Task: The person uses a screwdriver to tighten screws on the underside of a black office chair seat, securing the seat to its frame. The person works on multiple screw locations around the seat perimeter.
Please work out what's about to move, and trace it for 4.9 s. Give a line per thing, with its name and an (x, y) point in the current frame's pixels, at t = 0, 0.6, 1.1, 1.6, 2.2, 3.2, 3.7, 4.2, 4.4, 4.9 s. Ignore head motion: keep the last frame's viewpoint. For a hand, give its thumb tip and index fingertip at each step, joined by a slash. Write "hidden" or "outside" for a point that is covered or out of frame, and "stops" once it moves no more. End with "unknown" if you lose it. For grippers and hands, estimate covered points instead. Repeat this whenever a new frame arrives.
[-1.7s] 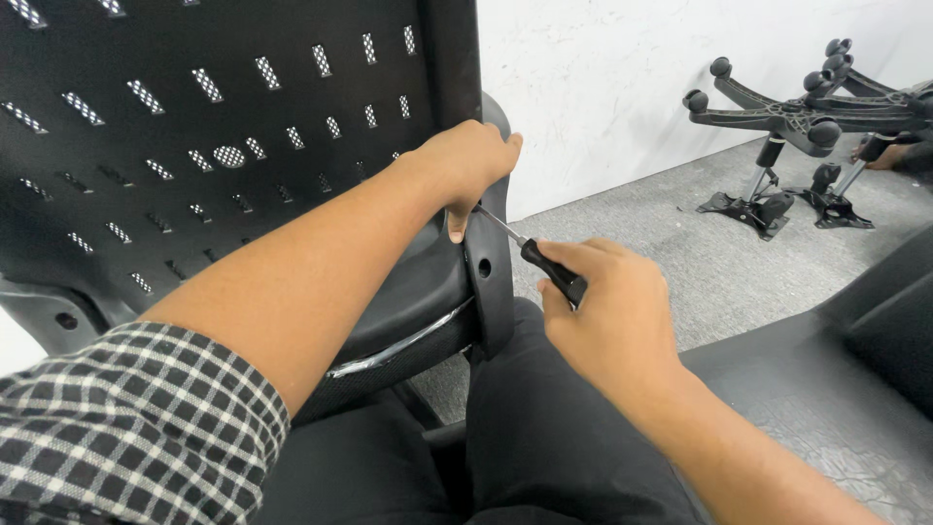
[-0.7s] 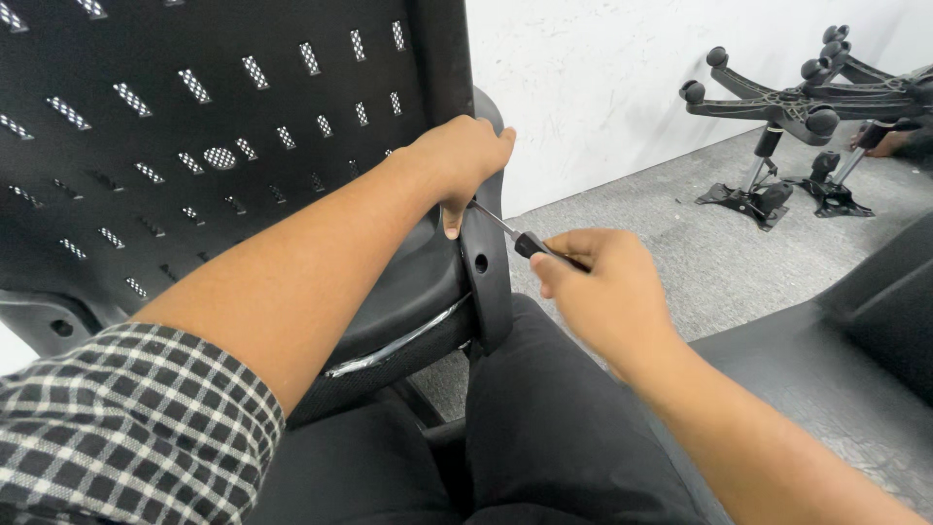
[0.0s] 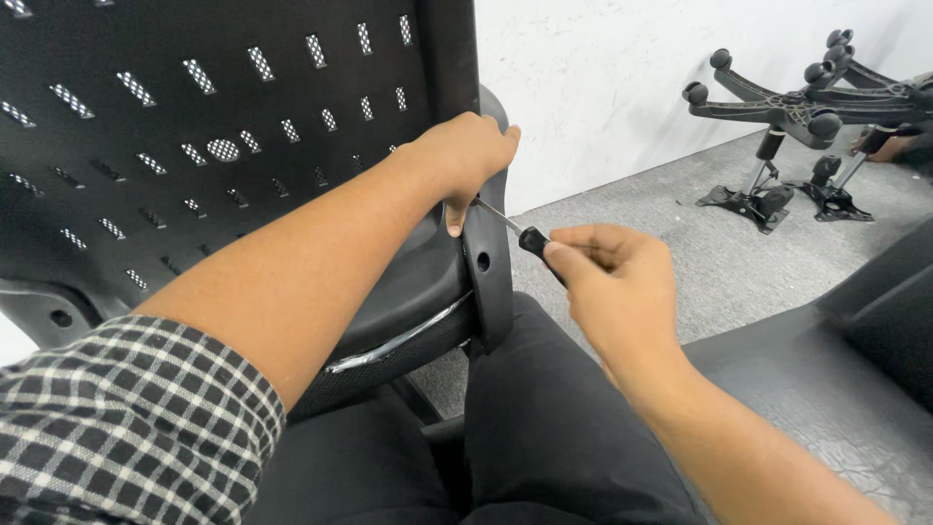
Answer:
left hand: (440, 233)/(509, 124) (439, 234)/(512, 126) (441, 230)/(507, 128) (446, 230)/(507, 126) (444, 228)/(508, 120) (435, 228)/(492, 132) (434, 227)/(488, 141) (430, 223)/(492, 133) stops
right hand: (555, 249)/(549, 239) (597, 290)/(568, 306) (552, 266)/(547, 246) (577, 218)/(558, 264) (539, 269)/(556, 261) (525, 257)/(534, 255) (576, 234)/(549, 257) (543, 251)/(534, 259) (538, 265)/(546, 260) (561, 202)/(548, 220)

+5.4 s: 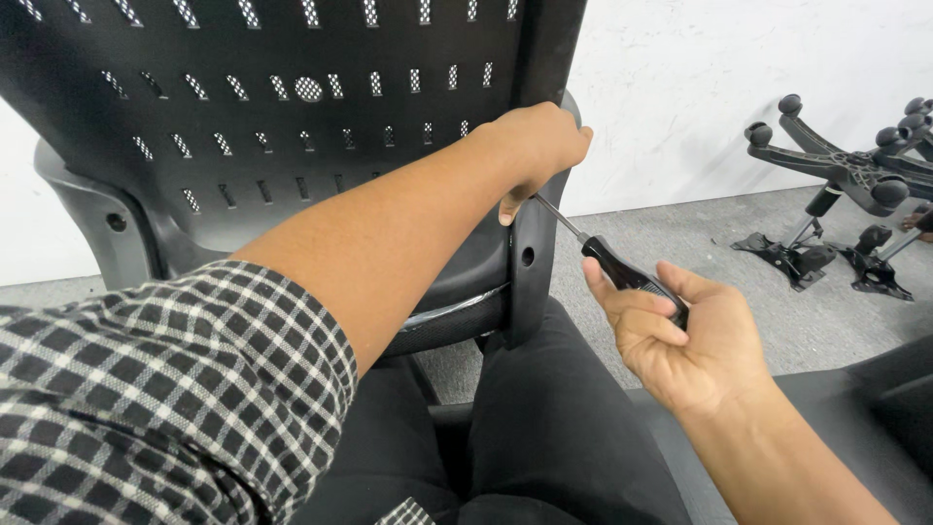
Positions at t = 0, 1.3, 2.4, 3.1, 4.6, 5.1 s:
left hand: (487, 214)/(566, 134) (492, 212)/(567, 134) (492, 216)/(565, 140) (490, 214)/(571, 133) (492, 222)/(572, 134) (493, 219)/(588, 129)
right hand: (651, 243)/(575, 251) (615, 247)/(602, 260) (623, 255)/(613, 268) (607, 267)/(616, 246) (645, 255)/(615, 265) (628, 258)/(612, 256)

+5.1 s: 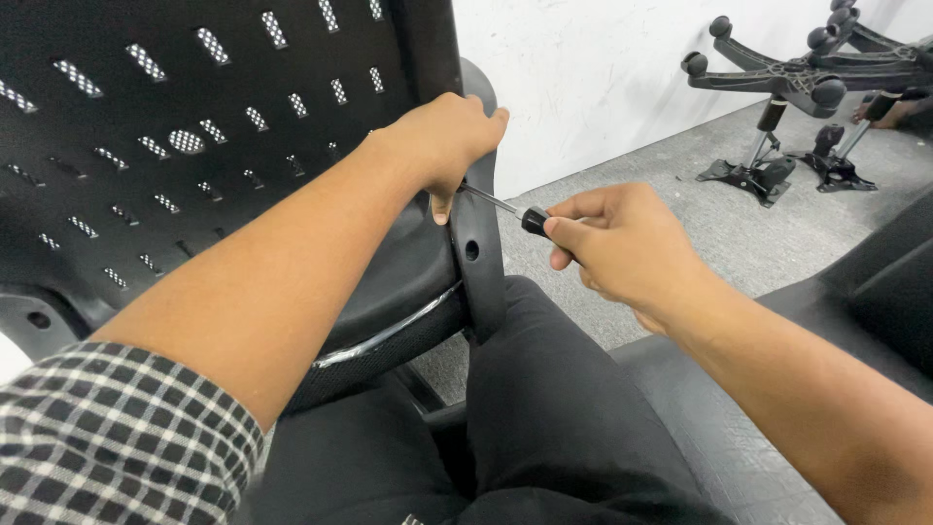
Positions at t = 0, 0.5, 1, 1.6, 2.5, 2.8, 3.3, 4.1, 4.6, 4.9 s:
black-handled screwdriver: (535, 222) (525, 234) (529, 249) (511, 244) (525, 251) (518, 241) (521, 242) (519, 249) (514, 238) (520, 234)
right hand: (555, 230)/(543, 230) (528, 250)/(527, 214) (546, 245)/(523, 261) (520, 272)/(537, 263) (540, 249)/(520, 263) (528, 250)/(525, 278) (524, 269)/(543, 260) (534, 243)/(522, 263) (520, 259)/(536, 258) (532, 241)/(527, 229)

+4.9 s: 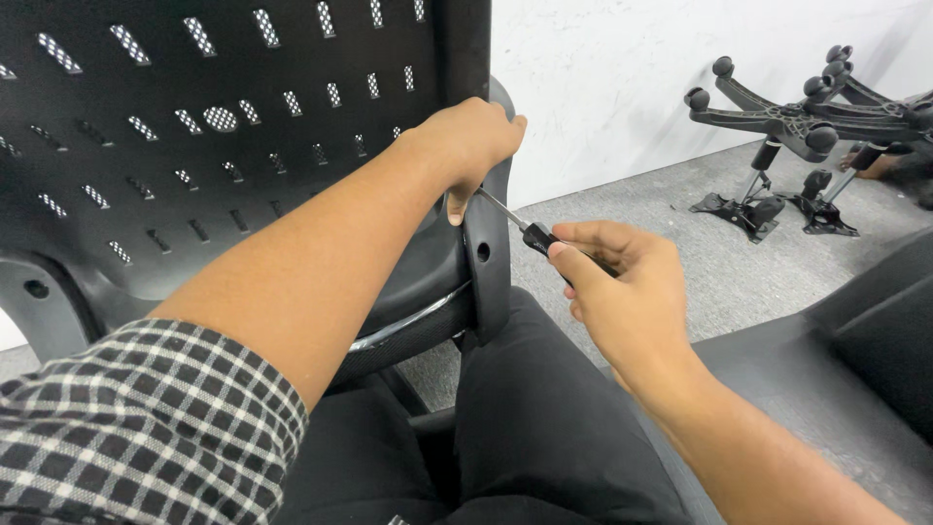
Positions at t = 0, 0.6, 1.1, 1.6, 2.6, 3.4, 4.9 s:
black-handled screwdriver: (542, 241) (533, 259) (535, 245) (542, 263) (525, 252) (528, 264) (550, 259)
right hand: (554, 248)/(549, 236) (554, 257)/(524, 277) (540, 267)/(558, 266) (561, 249)/(546, 262) (517, 264)/(536, 240) (545, 264)/(535, 274) (611, 229)/(554, 268)

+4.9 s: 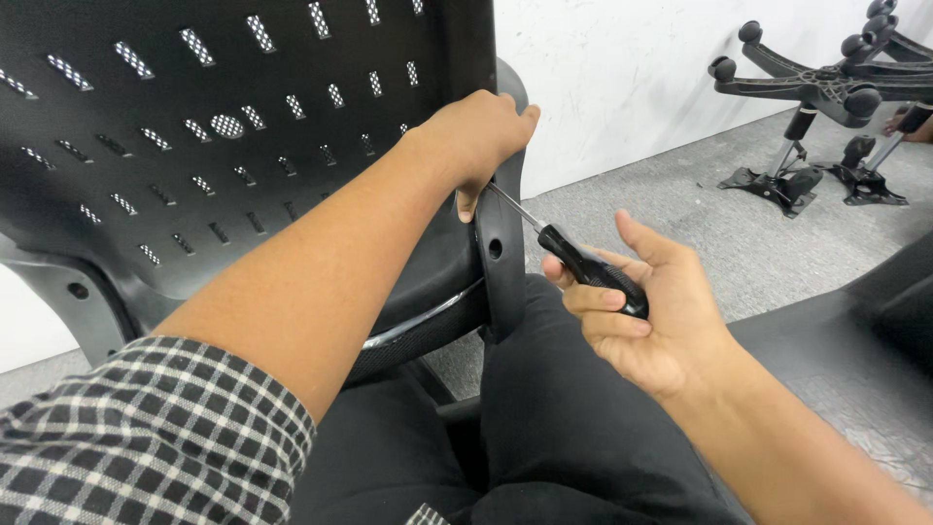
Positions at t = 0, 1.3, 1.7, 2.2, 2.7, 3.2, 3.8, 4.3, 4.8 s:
black-handled screwdriver: (563, 249) (556, 234) (558, 250) (547, 245) (544, 235) (552, 228) (552, 243) (545, 235) (541, 236)
right hand: (626, 215)/(567, 258) (546, 254)/(555, 210) (620, 220)/(549, 247) (565, 240)/(534, 257) (563, 253)/(578, 277) (554, 240)/(569, 232) (586, 240)/(569, 254) (560, 265)/(552, 233) (540, 247)/(554, 212)

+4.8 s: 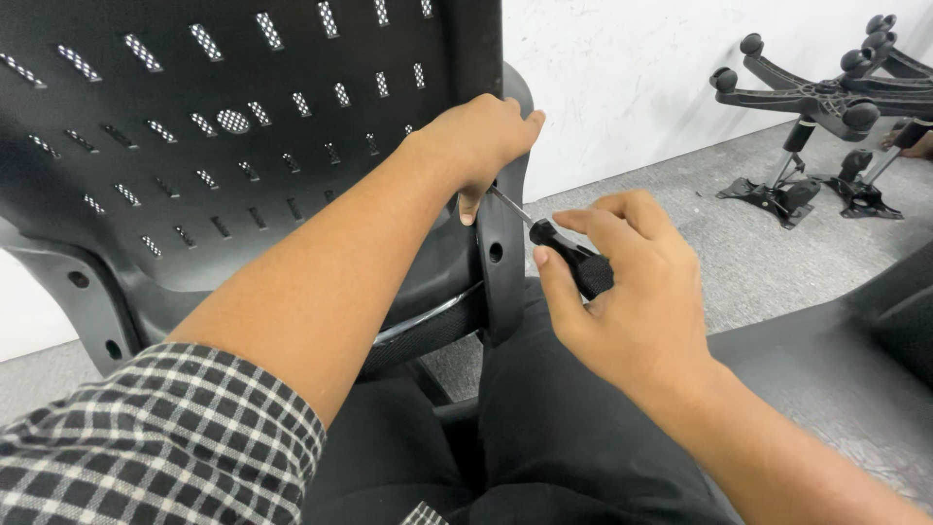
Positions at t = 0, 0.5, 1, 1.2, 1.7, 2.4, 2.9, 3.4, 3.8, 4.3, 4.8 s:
black-handled screwdriver: (550, 239) (552, 250) (551, 248) (546, 245) (553, 240) (567, 248) (564, 252) (554, 257) (553, 242) (563, 240) (552, 264)
right hand: (548, 251)/(563, 216) (585, 247)/(539, 265) (571, 245)/(536, 264) (571, 240)/(553, 272) (561, 263)/(583, 261) (611, 221)/(572, 237) (608, 246)/(545, 255) (584, 256)/(538, 273) (561, 257)/(574, 272) (559, 266)/(566, 212) (595, 269)/(536, 273)

